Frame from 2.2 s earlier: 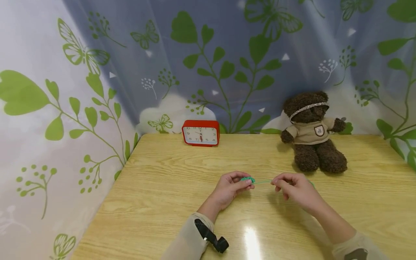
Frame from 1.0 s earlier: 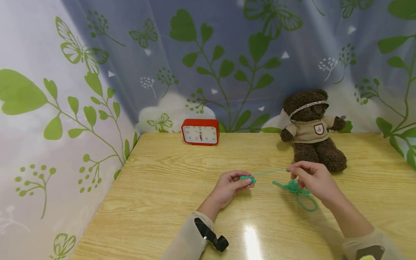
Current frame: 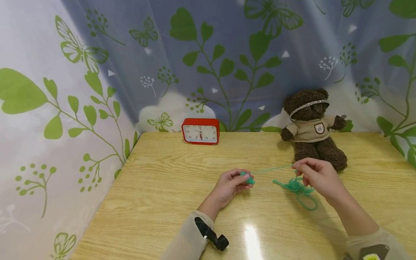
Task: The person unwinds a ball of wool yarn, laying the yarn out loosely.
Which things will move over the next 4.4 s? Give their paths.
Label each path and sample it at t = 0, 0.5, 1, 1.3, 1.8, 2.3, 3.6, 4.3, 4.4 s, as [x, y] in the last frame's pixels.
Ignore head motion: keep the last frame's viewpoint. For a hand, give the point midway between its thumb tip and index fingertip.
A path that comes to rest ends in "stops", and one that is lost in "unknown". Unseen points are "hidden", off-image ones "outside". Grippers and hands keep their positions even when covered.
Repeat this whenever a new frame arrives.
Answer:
right hand: [291, 164] [291, 163] [309, 157] [318, 156] [291, 178] [278, 172] [273, 174] [287, 166] [290, 164]

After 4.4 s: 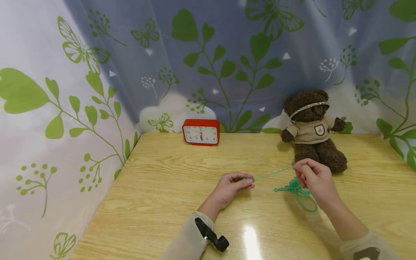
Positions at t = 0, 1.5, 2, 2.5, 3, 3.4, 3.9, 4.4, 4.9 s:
right hand: [290, 165] [297, 168] [291, 183] [276, 177] [256, 184] [263, 182] [276, 173] [280, 170] [288, 165]

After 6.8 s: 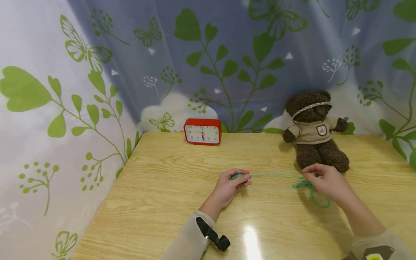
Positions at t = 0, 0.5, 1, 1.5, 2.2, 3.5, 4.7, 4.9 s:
green wool yarn: [240, 176] [242, 178] [246, 182] [246, 182] [244, 180] [248, 177] stops
left hand: [247, 173] [248, 174] [253, 180] [254, 181] [250, 176] [248, 171] stops
right hand: [297, 171] [275, 170] [257, 184] [260, 187] [279, 173] [310, 157] [332, 151] [316, 155]

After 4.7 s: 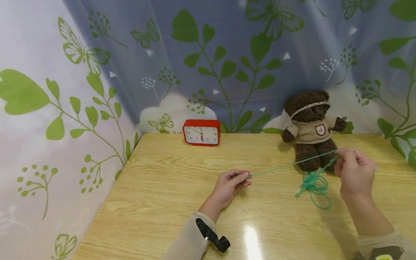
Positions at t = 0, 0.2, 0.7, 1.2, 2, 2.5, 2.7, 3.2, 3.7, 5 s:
left hand: [247, 171] [247, 172] [248, 174] [249, 175] [253, 179] [252, 178] [252, 178] [252, 177] [249, 176] [248, 174]
right hand: [331, 150] [314, 154] [289, 172] [285, 176] [255, 185] [255, 188] [261, 183] [274, 174] [280, 170] [286, 167]

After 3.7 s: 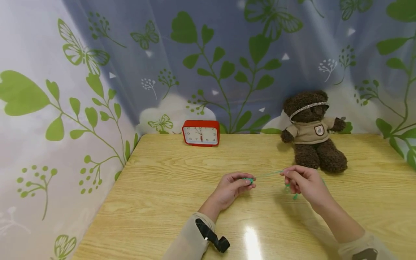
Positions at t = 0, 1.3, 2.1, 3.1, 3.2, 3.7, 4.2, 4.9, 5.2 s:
right hand: [279, 170] [285, 167] [287, 166] [298, 159] [299, 158] [303, 156] [304, 157] [261, 177] [255, 186]

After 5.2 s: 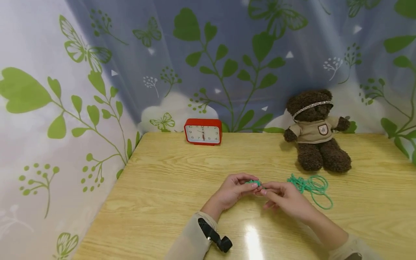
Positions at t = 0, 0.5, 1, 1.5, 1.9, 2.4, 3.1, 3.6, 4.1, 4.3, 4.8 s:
left hand: [255, 180] [253, 178] [251, 175] [249, 174] [249, 174] [248, 173] [248, 172] [253, 178] [252, 178] [252, 176] [248, 173]
right hand: [257, 186] [273, 174] [285, 168] [305, 159] [315, 154] [321, 153] [290, 183] [268, 176] [267, 184] [270, 181] [283, 171]

